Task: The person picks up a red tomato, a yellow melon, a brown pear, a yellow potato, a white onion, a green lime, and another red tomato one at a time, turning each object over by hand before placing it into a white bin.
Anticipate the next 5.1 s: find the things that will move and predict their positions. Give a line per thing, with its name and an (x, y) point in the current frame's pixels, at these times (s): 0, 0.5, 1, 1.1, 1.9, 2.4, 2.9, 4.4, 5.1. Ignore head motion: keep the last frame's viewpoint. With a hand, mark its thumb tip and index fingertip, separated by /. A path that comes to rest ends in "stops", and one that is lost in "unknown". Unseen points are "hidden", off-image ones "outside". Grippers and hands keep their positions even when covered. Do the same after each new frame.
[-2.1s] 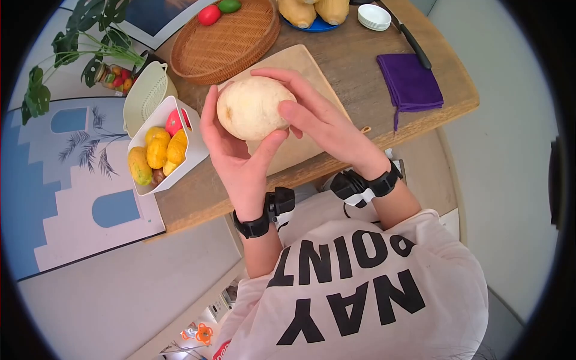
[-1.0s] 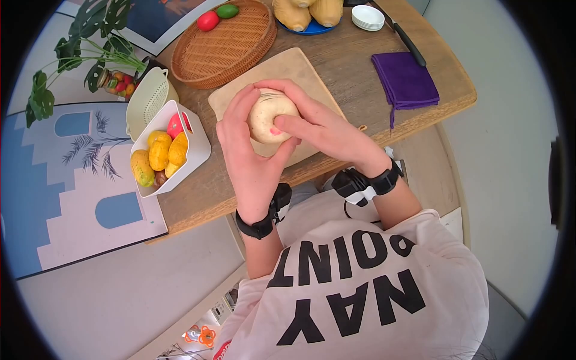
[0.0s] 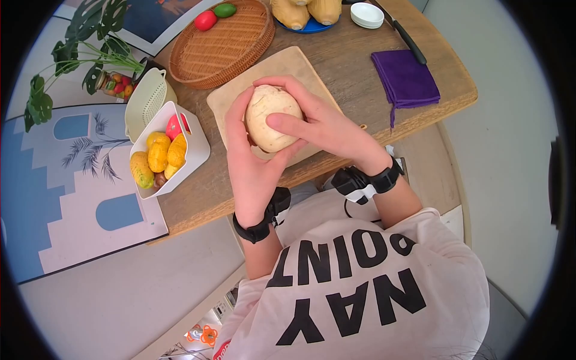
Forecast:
white onion: (274, 118) (281, 120) (268, 120) (267, 118) (268, 112) (263, 117) (273, 111) (165, 122) (165, 122)
green lime: (225, 10) (225, 10) (225, 10) (225, 10) (225, 10) (225, 10) (225, 10) (225, 10) (212, 27)
left hand: (298, 140)/(251, 90) (297, 141)/(267, 90) (297, 142)/(243, 96) (298, 140)/(244, 95) (287, 134)/(242, 92) (292, 133)/(240, 92) (290, 134)/(246, 90) (203, 131)/(194, 114) (254, 134)/(247, 115)
right hand: (270, 121)/(257, 86) (274, 112)/(271, 90) (286, 93)/(272, 88) (285, 92)/(273, 86) (273, 101)/(266, 88) (268, 116)/(257, 85) (274, 110)/(264, 84) (232, 35)/(234, 21) (228, 22)/(228, 10)

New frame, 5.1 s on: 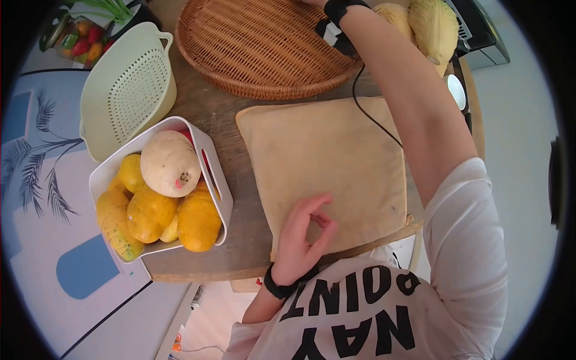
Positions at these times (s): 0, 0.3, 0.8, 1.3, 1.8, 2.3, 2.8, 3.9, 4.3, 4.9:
green lime: (311, 3) (312, 24) (382, 332) (393, 326) (400, 331) (411, 314) (427, 300) (407, 288) (417, 297) (414, 302)
left hand: (329, 225)/(328, 198) (331, 231)/(321, 203) (378, 354)/(385, 311) (397, 325)/(398, 308) (402, 354)/(402, 302) (421, 308)/(428, 295) (420, 301)/(429, 283) (393, 277)/(412, 270) (398, 287)/(428, 289) (402, 292)/(405, 285)
right hand: outside (282, 14)/(284, 21) (384, 338)/(363, 292) (410, 334)/(383, 298) (402, 328)/(402, 292) (423, 312)/(413, 266) (448, 285)/(442, 266) (419, 302)/(397, 265) (431, 302)/(417, 270) (414, 310)/(433, 277)

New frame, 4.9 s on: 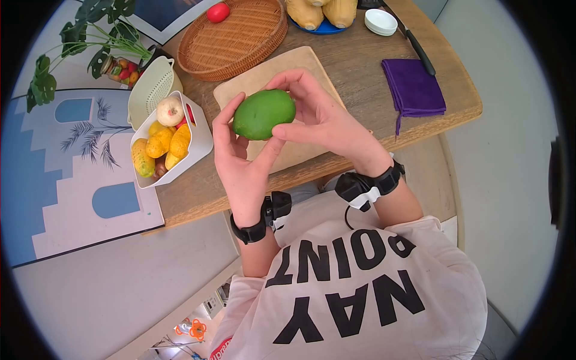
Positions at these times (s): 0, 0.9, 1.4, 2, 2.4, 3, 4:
green lime: (264, 114) (246, 122) (261, 121) (267, 115) (257, 116) (254, 112) (159, 173)
left hand: (283, 133)/(240, 96) (276, 138)/(223, 106) (282, 138)/(244, 100) (283, 135)/(250, 99) (243, 126)/(230, 102) (269, 132)/(236, 121) (161, 175)/(151, 185)
right hand: (277, 129)/(267, 87) (261, 149)/(251, 74) (263, 114)/(250, 104) (277, 96)/(264, 90) (270, 136)/(259, 95) (267, 113)/(254, 89) (267, 137)/(255, 119)

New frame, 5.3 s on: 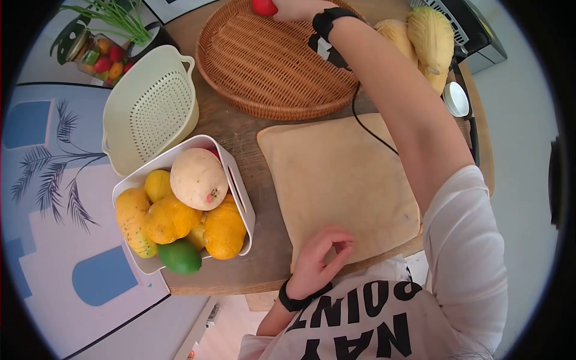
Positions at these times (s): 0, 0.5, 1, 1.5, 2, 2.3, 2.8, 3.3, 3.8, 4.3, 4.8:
red tomato: (265, 5) (292, 15) (411, 349) (430, 333) (459, 317) (447, 340) (446, 344) (442, 335) (444, 337) (441, 334) (441, 339)
left hand: (347, 248)/(351, 240) (347, 247)/(349, 240) (346, 307)/(331, 276) (400, 305)/(394, 303) (420, 301)/(435, 290) (426, 318)/(415, 299) (420, 316)/(420, 297) (414, 311)/(416, 291) (425, 310)/(424, 305) (420, 308)/(418, 301) (417, 310)/(417, 312)
right hand: (275, 9)/outside (287, 32)/(287, 8) (415, 311)/(385, 250) (412, 315)/(438, 271) (445, 306)/(454, 255) (409, 322)/(450, 306) (424, 331)/(456, 295) (429, 326)/(442, 282) (430, 319)/(439, 281) (426, 317)/(438, 277) (428, 324)/(442, 279)

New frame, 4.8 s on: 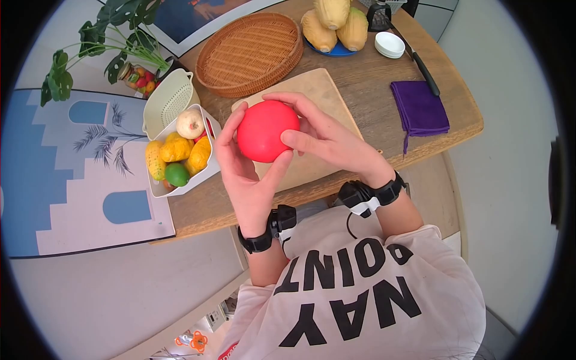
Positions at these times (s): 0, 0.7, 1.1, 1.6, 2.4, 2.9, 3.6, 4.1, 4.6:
red tomato: (268, 130) (279, 144) (276, 147) (273, 153) (287, 129) (284, 131) (280, 130) (268, 136) (269, 126)
left hand: (292, 152)/(240, 112) (280, 143)/(262, 119) (243, 138)/(253, 122) (233, 161)/(239, 134) (280, 139)/(273, 109) (276, 141)/(270, 111) (283, 149)/(262, 107) (269, 148)/(246, 111) (279, 155)/(241, 110)
right hand: (281, 143)/(269, 100) (284, 116)/(267, 115) (273, 142)/(266, 117) (270, 164)/(261, 123) (292, 107)/(286, 118) (286, 111)/(284, 119) (282, 120)/(279, 106) (279, 141)/(267, 110) (286, 119)/(272, 104)

